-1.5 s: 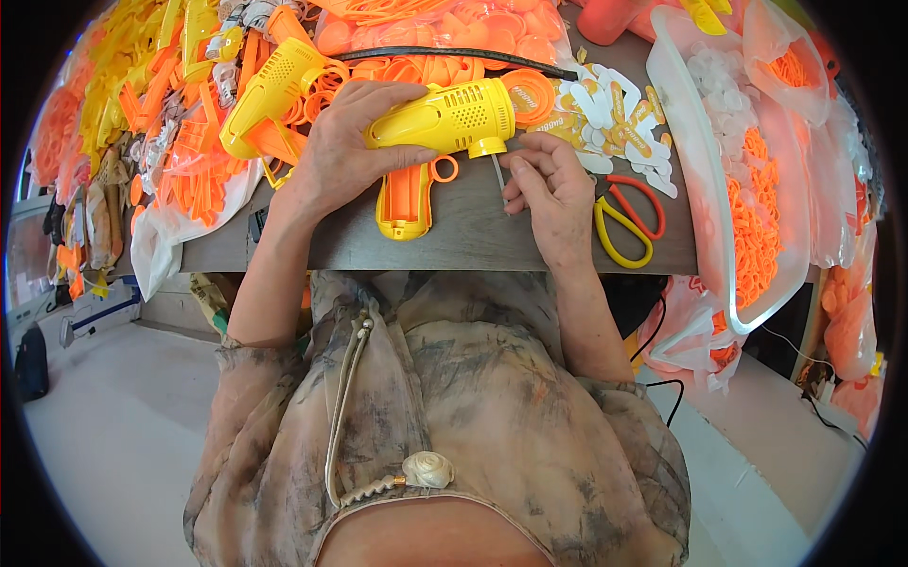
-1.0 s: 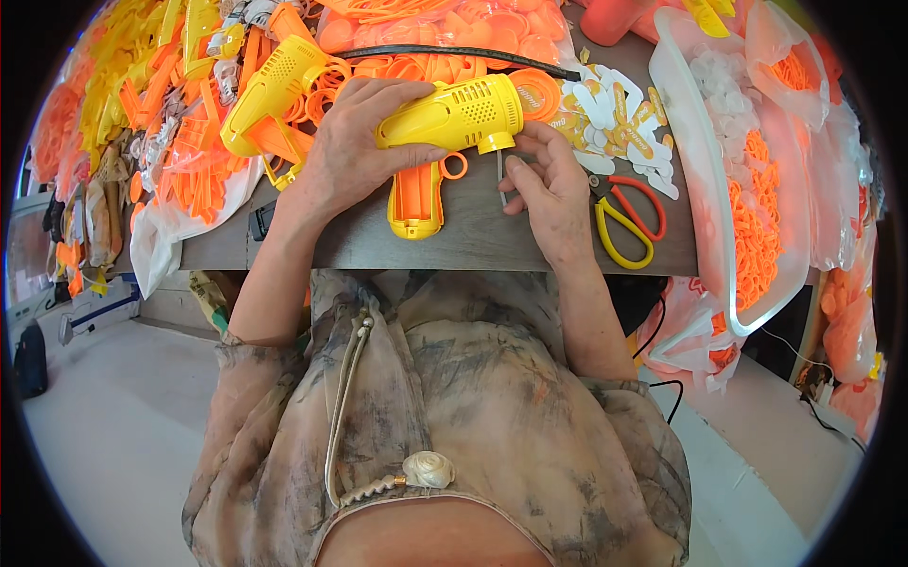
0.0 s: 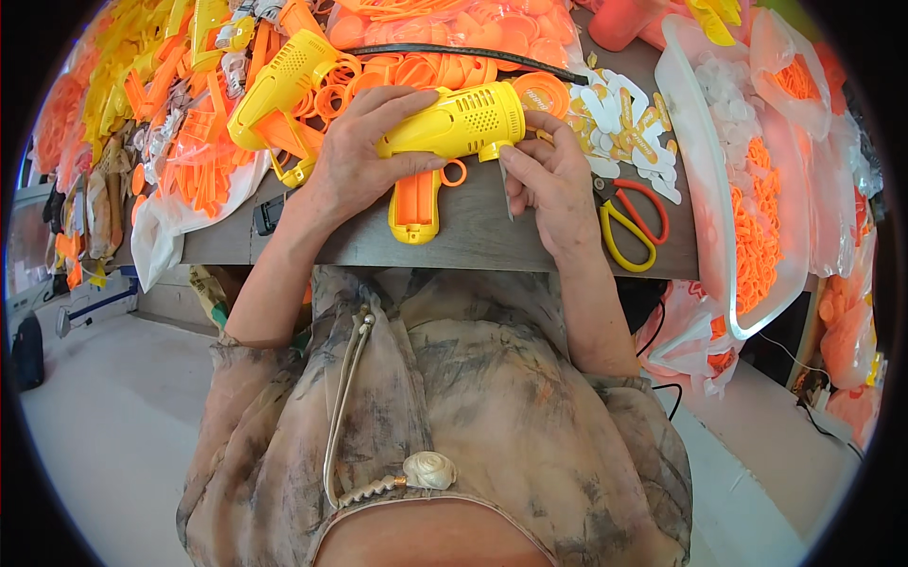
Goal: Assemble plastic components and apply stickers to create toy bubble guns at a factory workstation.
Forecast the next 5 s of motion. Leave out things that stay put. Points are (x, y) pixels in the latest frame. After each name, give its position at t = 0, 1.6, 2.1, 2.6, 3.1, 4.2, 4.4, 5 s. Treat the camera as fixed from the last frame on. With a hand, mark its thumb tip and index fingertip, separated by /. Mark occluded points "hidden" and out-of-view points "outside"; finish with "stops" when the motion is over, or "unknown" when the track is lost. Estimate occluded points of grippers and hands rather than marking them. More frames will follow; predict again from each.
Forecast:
yellow bubble gun with clear tube: (438, 139) (399, 244) (389, 250) (408, 257) (419, 241) (356, 189) (303, 190) (294, 193)
left hand: (436, 166)/(434, 98) (387, 313)/(389, 204) (385, 313)/(382, 211) (410, 310)/(403, 207) (404, 270)/(409, 189) (379, 199)/(399, 71) (276, 199)/(321, 103) (256, 205)/(312, 114)
right hand: (505, 150)/(521, 123) (452, 291)/(462, 152) (426, 295)/(444, 229) (471, 320)/(465, 198) (443, 288)/(438, 177) (357, 164)/(384, 52) (445, 191)/(451, 118) (406, 268)/(425, 181)

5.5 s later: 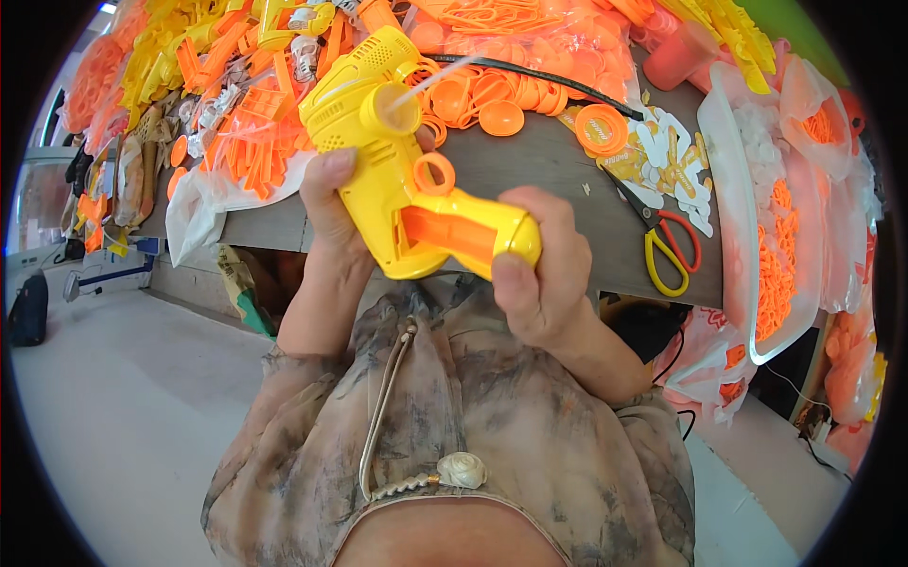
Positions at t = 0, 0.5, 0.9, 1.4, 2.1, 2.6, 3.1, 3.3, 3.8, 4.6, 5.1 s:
yellow bubble gun with clear tube: (386, 184) (382, 226) (393, 248) (403, 253) (405, 282) (424, 287) (418, 294) (410, 291) (407, 293) (428, 300) (432, 313)
left hand: (330, 152)/(406, 108) (311, 240)/(397, 141) (378, 271)/(407, 162) (402, 317)/(432, 196) (434, 335)/(448, 221) (375, 238)/(451, 183) (349, 203)/(459, 209) (352, 203)/(460, 213) (341, 219)/(450, 213) (395, 202)/(438, 178) (411, 256)/(432, 189)
right hand: (495, 268)/(503, 201) (506, 238)/(512, 175) (451, 264)/(461, 250) (419, 314)/(470, 236) (431, 326)/(471, 260) (452, 238)/(471, 245) (454, 232)/(467, 244) (443, 213)/(438, 224) (426, 216)/(426, 225) (446, 231)/(475, 238) (454, 248)/(478, 253)

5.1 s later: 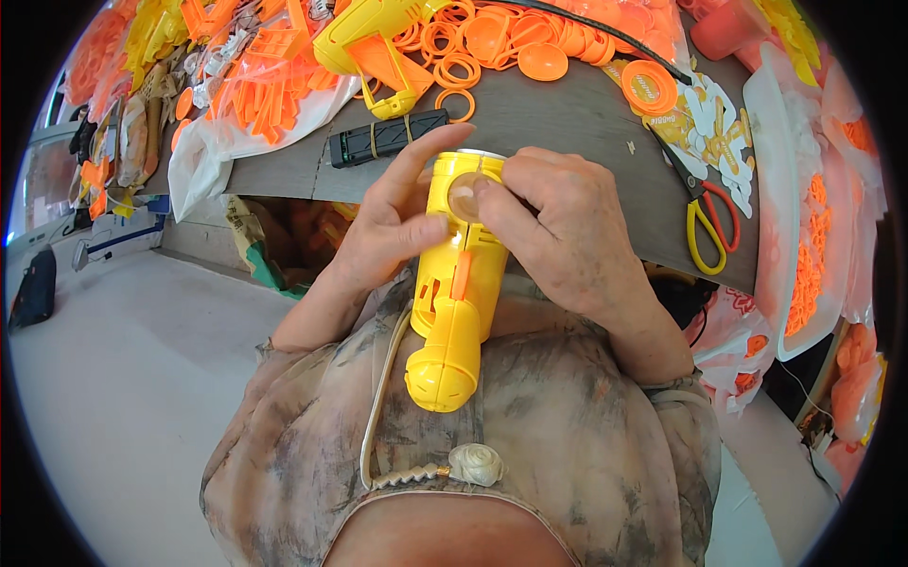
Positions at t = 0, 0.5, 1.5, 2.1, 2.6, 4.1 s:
yellow bubble gun with clear tube: (460, 269) (468, 280) (472, 284) (473, 284) (480, 224) (434, 247)
left hand: (439, 202)/(464, 130) (458, 268)/(457, 159) (468, 279)/(455, 172) (474, 277)/(468, 176) (487, 233)/(464, 140) (443, 325)/(445, 181)
right hand: (490, 195)/(515, 204) (481, 211)/(525, 225) (490, 227)/(538, 240) (489, 226)/(529, 236) (452, 239)/(523, 205) (480, 288)/(509, 235)

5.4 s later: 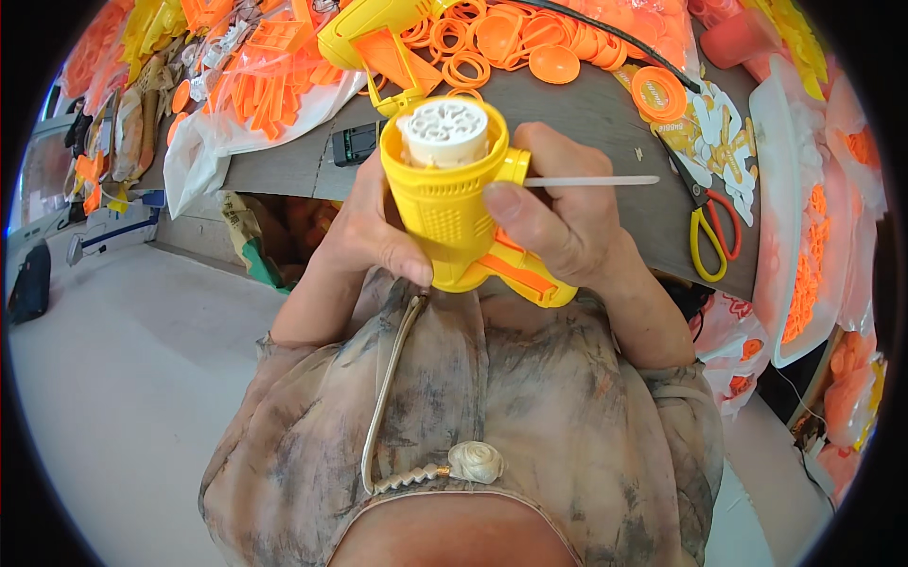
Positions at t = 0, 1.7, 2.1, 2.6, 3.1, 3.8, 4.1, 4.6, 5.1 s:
yellow bubble gun with clear tube: (454, 213) (380, 242) (378, 233) (379, 246) (395, 255) (379, 251) stops
left hand: (428, 278)/(471, 134) (328, 179)/(434, 204) (344, 166)/(428, 194) (354, 199)/(438, 236) (315, 218)/(400, 248) (294, 235)/(387, 269) (334, 207)/(430, 237) (327, 210)/(416, 219) (306, 238)/(428, 188)
right hand: (478, 201)/(525, 185) (407, 191)/(418, 184) (399, 178)/(424, 182) (402, 190)/(408, 179) (415, 208)/(440, 193) (397, 203)/(416, 194) (400, 205)/(417, 195) (402, 205)/(421, 197) (399, 222)/(421, 189)

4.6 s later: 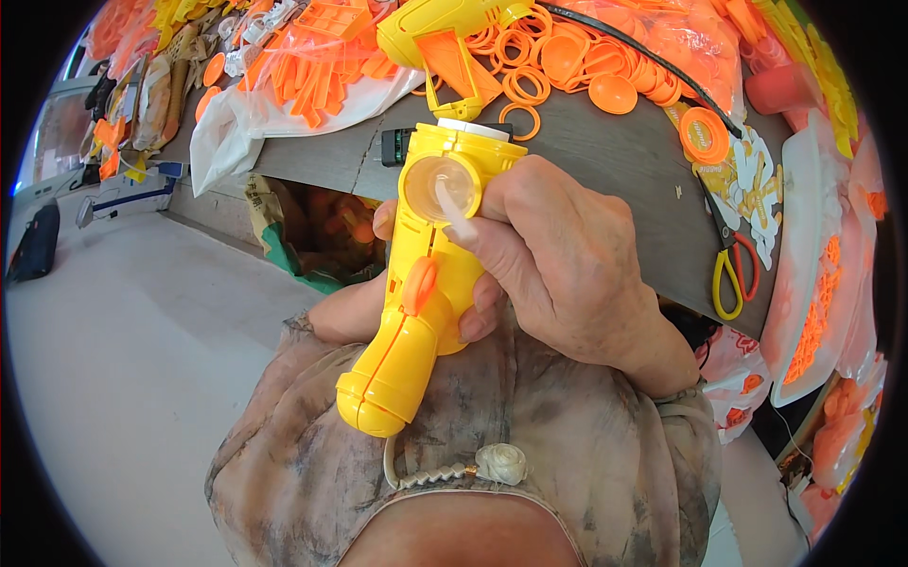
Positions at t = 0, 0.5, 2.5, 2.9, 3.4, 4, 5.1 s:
yellow bubble gun with clear tube: (431, 264) (437, 263) (468, 235) (469, 233) (425, 218) (410, 230) (426, 167)
left hand: (372, 211)/(471, 236) (351, 241)/(491, 210) (473, 300)/(498, 137) (450, 275)/(489, 158) (382, 242)/(416, 128) (335, 261)/(384, 105) (394, 163)/(411, 68)
right hand: (466, 224)/(488, 220) (459, 240)/(490, 212) (478, 276)/(531, 223) (490, 242)/(530, 198) (565, 307)/(548, 182) (534, 298)/(537, 213) (585, 91)/(603, 96)

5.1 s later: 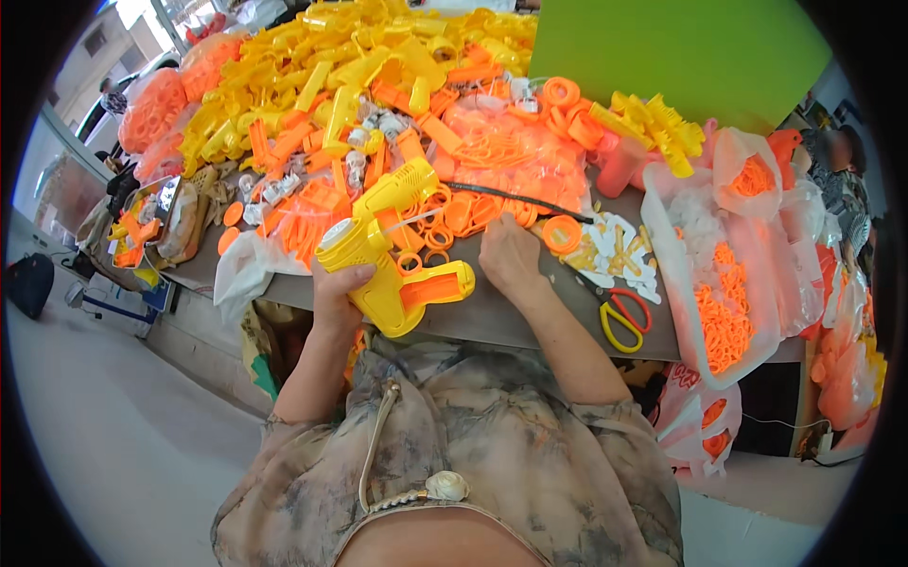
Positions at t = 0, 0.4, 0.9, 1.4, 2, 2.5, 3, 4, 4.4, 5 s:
yellow bubble gun with clear tube: (380, 281) (381, 261) (376, 225) (390, 222) (388, 221) (393, 196) (389, 214) (419, 301) (408, 311) (390, 292)
orange round end cap: hidden hidden (500, 226) (493, 229) (498, 242) (498, 212) (494, 234) (479, 348) (477, 345) (468, 313)
left hand: (365, 274)/(372, 229) (362, 241)/(369, 201) (344, 197)/(358, 159) (371, 209)/(384, 162) (360, 209)/(386, 165) (358, 169)/(389, 133) (358, 194)/(384, 159) (421, 336)/(430, 278) (408, 336)/(414, 285) (379, 288)/(394, 249)
right hand: (479, 236)/(493, 236) (502, 233)/(512, 230) (501, 232)/(489, 210) (496, 240)/(485, 204) (498, 257)/(487, 212) (505, 208)/(479, 183) (497, 240)/(478, 215) (440, 321)/(452, 286) (436, 313)/(440, 288) (463, 243)/(465, 237)

